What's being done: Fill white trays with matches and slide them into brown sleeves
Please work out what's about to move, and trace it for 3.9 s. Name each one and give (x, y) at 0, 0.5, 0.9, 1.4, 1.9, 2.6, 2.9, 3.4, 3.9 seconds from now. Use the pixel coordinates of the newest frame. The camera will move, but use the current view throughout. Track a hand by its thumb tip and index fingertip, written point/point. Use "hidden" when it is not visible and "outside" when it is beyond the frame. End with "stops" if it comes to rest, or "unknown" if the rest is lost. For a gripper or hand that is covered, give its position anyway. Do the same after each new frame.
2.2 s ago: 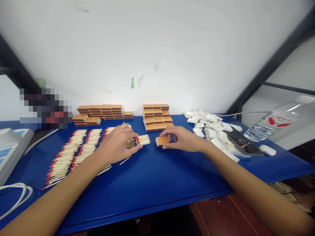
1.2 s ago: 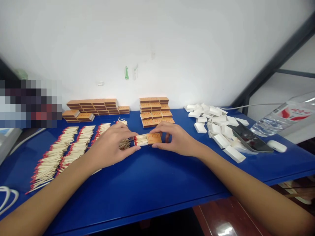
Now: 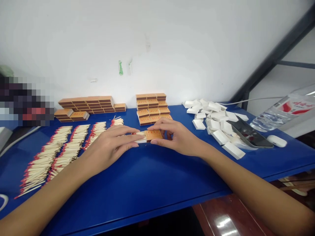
brown matchbox sleeve: (154, 135) (154, 135) (153, 133) (152, 130) (152, 133) (143, 149) (163, 106) (161, 101) (162, 101)
left hand: (135, 143)/(145, 137) (131, 141)/(147, 138) (136, 144)/(146, 133) (139, 145)/(139, 133) (140, 145)/(141, 134) (145, 165)/(144, 132) (136, 142)/(135, 126) (136, 122)/(131, 124) (149, 109)/(134, 114)
right hand: (151, 143)/(146, 132) (152, 141)/(146, 132) (150, 139)/(147, 127) (149, 137)/(148, 124) (148, 139)/(144, 127) (144, 158)/(133, 140) (162, 111)/(162, 105) (162, 104)/(164, 98) (159, 103)/(163, 101)

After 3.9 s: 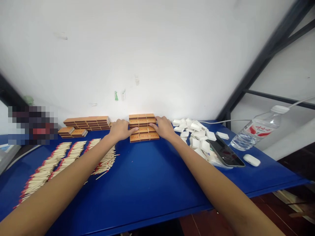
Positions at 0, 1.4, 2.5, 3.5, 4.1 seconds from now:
white matchbox tray: hidden hidden (182, 129) (104, 136) (110, 141)
left hand: (140, 128)/(128, 131) (135, 132)/(127, 136) (102, 139)/(103, 137) (102, 141)/(101, 134) (108, 147)/(107, 140)
right hand: (150, 123)/(155, 120) (149, 130)/(159, 133) (180, 131)/(180, 132) (109, 165)/(111, 160) (115, 161)/(117, 162)

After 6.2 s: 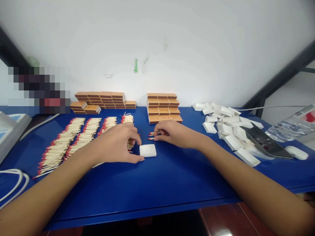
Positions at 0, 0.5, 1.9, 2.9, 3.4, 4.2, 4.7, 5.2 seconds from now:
white matchbox tray: (148, 151) (148, 150) (146, 144) (144, 142) (135, 123) stops
small bunch of red-tipped matches: (153, 136) (154, 136) (154, 134) (144, 141) hidden hidden hidden hidden
left hand: (143, 160)/(139, 149) (143, 158)/(139, 148) (143, 151)/(139, 144) (142, 146)/(137, 141) (133, 129)/(126, 126) stops
right hand: (155, 138)/(157, 139) (155, 137)/(159, 139) (157, 132)/(160, 135) (149, 140)/(151, 143) (129, 158)/(131, 157) (129, 150)/(129, 155) (134, 152)/(137, 155) (132, 158)/(135, 161)

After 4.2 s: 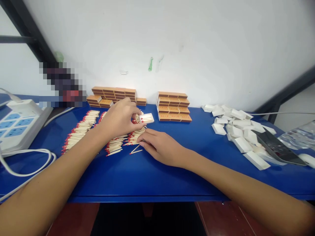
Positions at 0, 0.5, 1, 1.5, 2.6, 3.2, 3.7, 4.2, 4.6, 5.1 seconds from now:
white matchbox tray: (147, 119) (147, 119) (147, 119) (147, 119) (147, 119) (148, 122) (154, 128) (149, 121) stops
small bunch of red-tipped matches: (136, 150) (137, 150) (136, 151) (137, 154) (135, 157) (148, 138) (155, 130) hidden hidden hidden
left hand: (144, 123)/(139, 119) (144, 124)/(139, 120) (145, 124)/(139, 120) (145, 124)/(140, 120) (145, 125)/(140, 120) (145, 127)/(141, 123) (153, 133)/(147, 129) (146, 126)/(142, 121) stops
right hand: (141, 143)/(140, 147) (145, 145)/(148, 147) (144, 150)/(146, 153) (143, 148)/(144, 151) (139, 155)/(142, 156) (153, 135)/(155, 137) (161, 127)/(160, 126) (141, 151)/(140, 150) (145, 148)/(142, 150) (138, 152)/(138, 153)

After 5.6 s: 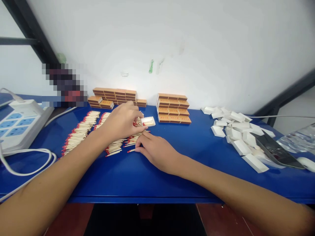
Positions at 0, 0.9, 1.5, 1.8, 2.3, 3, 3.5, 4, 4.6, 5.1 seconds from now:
white matchbox tray: (148, 121) (148, 122) (147, 122) (148, 123) (154, 130) (147, 119) (148, 120) stops
small bunch of red-tipped matches: (132, 151) (135, 152) (136, 153) (148, 135) (155, 132) hidden hidden hidden hidden hidden
small bunch of red-tipped matches: hidden hidden hidden hidden hidden (134, 145) (137, 148) stops
left hand: (145, 127)/(141, 122) (144, 127)/(140, 122) (144, 127)/(140, 122) (144, 128)/(141, 123) (153, 135)/(148, 130) (146, 124)/(141, 119) (145, 125)/(140, 120) (145, 125)/(140, 120) (145, 125)/(141, 120) (145, 126)/(140, 122)
right hand: (137, 148)/(137, 149) (139, 149)/(141, 149) (139, 151)/(142, 151) (151, 134)/(153, 135) (158, 126)/(158, 127) (140, 145)/(141, 146) (147, 145)/(148, 146) (145, 148)/(146, 151) (143, 147)/(144, 146) (144, 147)/(145, 149)

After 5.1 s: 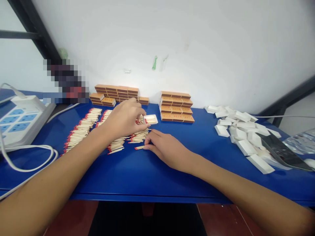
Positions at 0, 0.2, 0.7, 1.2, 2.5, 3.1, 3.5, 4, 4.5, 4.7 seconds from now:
small bunch of red-tipped matches: (140, 147) (144, 143) (157, 124) (155, 122) hidden hidden hidden hidden hidden hidden
left hand: (147, 124)/(143, 120) (147, 125)/(143, 121) (152, 130)/(146, 125) (152, 128)/(147, 122) (147, 122)/(142, 118) stops
right hand: (147, 145)/(148, 147) (150, 140)/(152, 142) (164, 123)/(165, 125) (158, 124)/(159, 126) (141, 143)/(141, 145) (140, 144)/(141, 143) (139, 144)/(140, 143) (139, 144)/(138, 142) (140, 144)/(138, 143) (139, 145)/(136, 145)

